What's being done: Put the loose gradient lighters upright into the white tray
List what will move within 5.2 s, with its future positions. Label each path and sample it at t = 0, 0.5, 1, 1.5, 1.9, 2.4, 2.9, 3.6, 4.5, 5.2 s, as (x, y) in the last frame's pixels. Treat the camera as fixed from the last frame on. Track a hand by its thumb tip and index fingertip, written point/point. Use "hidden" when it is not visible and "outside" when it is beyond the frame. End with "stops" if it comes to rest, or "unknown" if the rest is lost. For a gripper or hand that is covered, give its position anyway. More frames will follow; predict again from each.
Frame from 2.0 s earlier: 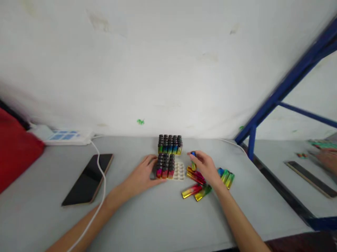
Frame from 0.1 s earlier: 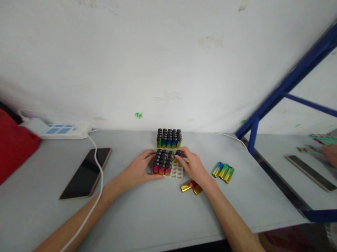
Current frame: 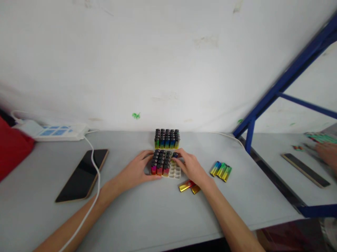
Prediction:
green-gold gradient lighter: (226, 173) (227, 165) (228, 159) (185, 150) (187, 155) (184, 160) (174, 159) stops
right hand: (173, 158)/(171, 156) (212, 152)/(212, 154) (223, 157)/(221, 153) (177, 142)/(183, 155) (179, 151)/(186, 161) (179, 153)/(186, 162) (172, 161)/(176, 162) (204, 155)/(203, 154) (204, 152)/(203, 152) (207, 154)/(206, 154)

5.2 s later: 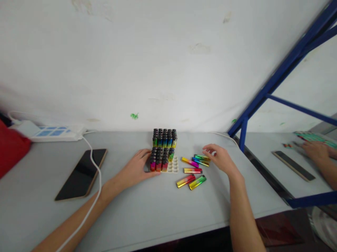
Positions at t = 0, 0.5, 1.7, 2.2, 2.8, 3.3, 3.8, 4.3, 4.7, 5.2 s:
green-gold gradient lighter: (202, 158) (200, 156) (187, 150) (176, 155) (175, 158) (171, 160) stops
red-gold gradient lighter: (193, 171) (193, 171) (193, 171) (193, 171) (193, 171) (193, 171) (191, 170) (192, 162) (188, 142) (184, 152)
right hand: (203, 152)/(203, 152) (198, 156)/(195, 153) (186, 139)/(187, 156) (176, 152)/(177, 155) (173, 157)/(176, 160) (174, 155)/(186, 164) (202, 169)/(200, 168) (197, 163)/(198, 161) (189, 134)/(188, 135) (182, 142)/(186, 158)

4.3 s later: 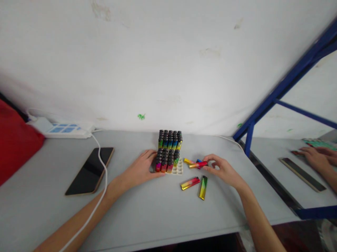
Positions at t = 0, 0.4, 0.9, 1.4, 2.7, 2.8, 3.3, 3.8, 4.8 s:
red-gold gradient lighter: (198, 165) (196, 144) (189, 155) (189, 155) (175, 167) (175, 167) (175, 167) (175, 167) hidden
blue-gold gradient lighter: (201, 162) (201, 162) (201, 162) (201, 162) (201, 162) (202, 167) (195, 140) (194, 148) (177, 163)
right hand: (202, 166)/(203, 164) (196, 137)/(193, 137) (187, 144)/(190, 160) (190, 145)/(183, 154) (196, 156)/(199, 157) (200, 164)/(201, 161) (191, 140)/(190, 145) (186, 148)/(192, 157) (173, 168)/(176, 168)

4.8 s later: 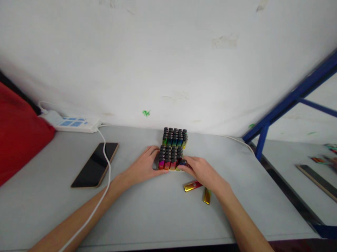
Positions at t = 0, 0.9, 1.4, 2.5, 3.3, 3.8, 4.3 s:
magenta-gold gradient lighter: hidden (197, 154) (197, 150) hidden (187, 156) stops
red-gold gradient lighter: (193, 185) (193, 185) (193, 185) (193, 185) (193, 185) (193, 185) (201, 164)
right hand: (177, 167)/(180, 167) (194, 157)/(192, 155) (196, 147)/(192, 146) unknown

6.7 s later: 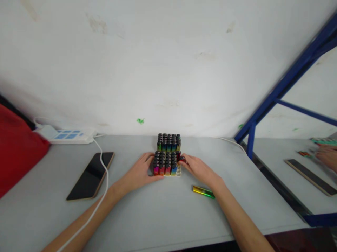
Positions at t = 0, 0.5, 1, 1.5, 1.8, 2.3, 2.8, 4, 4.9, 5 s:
white lighter tray: (167, 168) (168, 169) (168, 169) (168, 168) (167, 169) (168, 169) (168, 169) (167, 160) stops
green-gold gradient lighter: (203, 192) (203, 192) (207, 166) (193, 147) (195, 156) (190, 157) (184, 161) (179, 156) stops
left hand: (163, 177)/(161, 159) (164, 177)/(161, 160) (164, 176)/(161, 159) (163, 177)/(161, 160) (163, 177)/(161, 160) (163, 176)/(161, 159) (163, 177)/(162, 159) (162, 162)/(157, 148) (139, 132)/(141, 137) (138, 137)/(139, 142)
right hand: (179, 162)/(181, 165) (199, 183)/(200, 179) (207, 166)/(208, 166) (190, 144)/(190, 150) (187, 151)/(193, 164) (185, 154)/(187, 163) (182, 160)/(186, 167) (187, 147)/(183, 152) (193, 136)/(188, 141) (194, 140)/(190, 146)

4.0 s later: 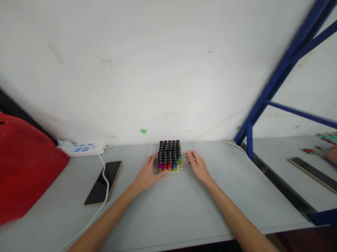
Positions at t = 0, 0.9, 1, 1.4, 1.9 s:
left hand: (164, 167)/(160, 154) (143, 140)/(146, 145) (143, 146)/(143, 150) (150, 153)/(150, 154) (149, 153)/(151, 150)
right hand: (187, 151)/(184, 156) (192, 141)/(188, 145) (194, 144)/(191, 150) (190, 148)/(189, 152) (159, 143)/(162, 143)

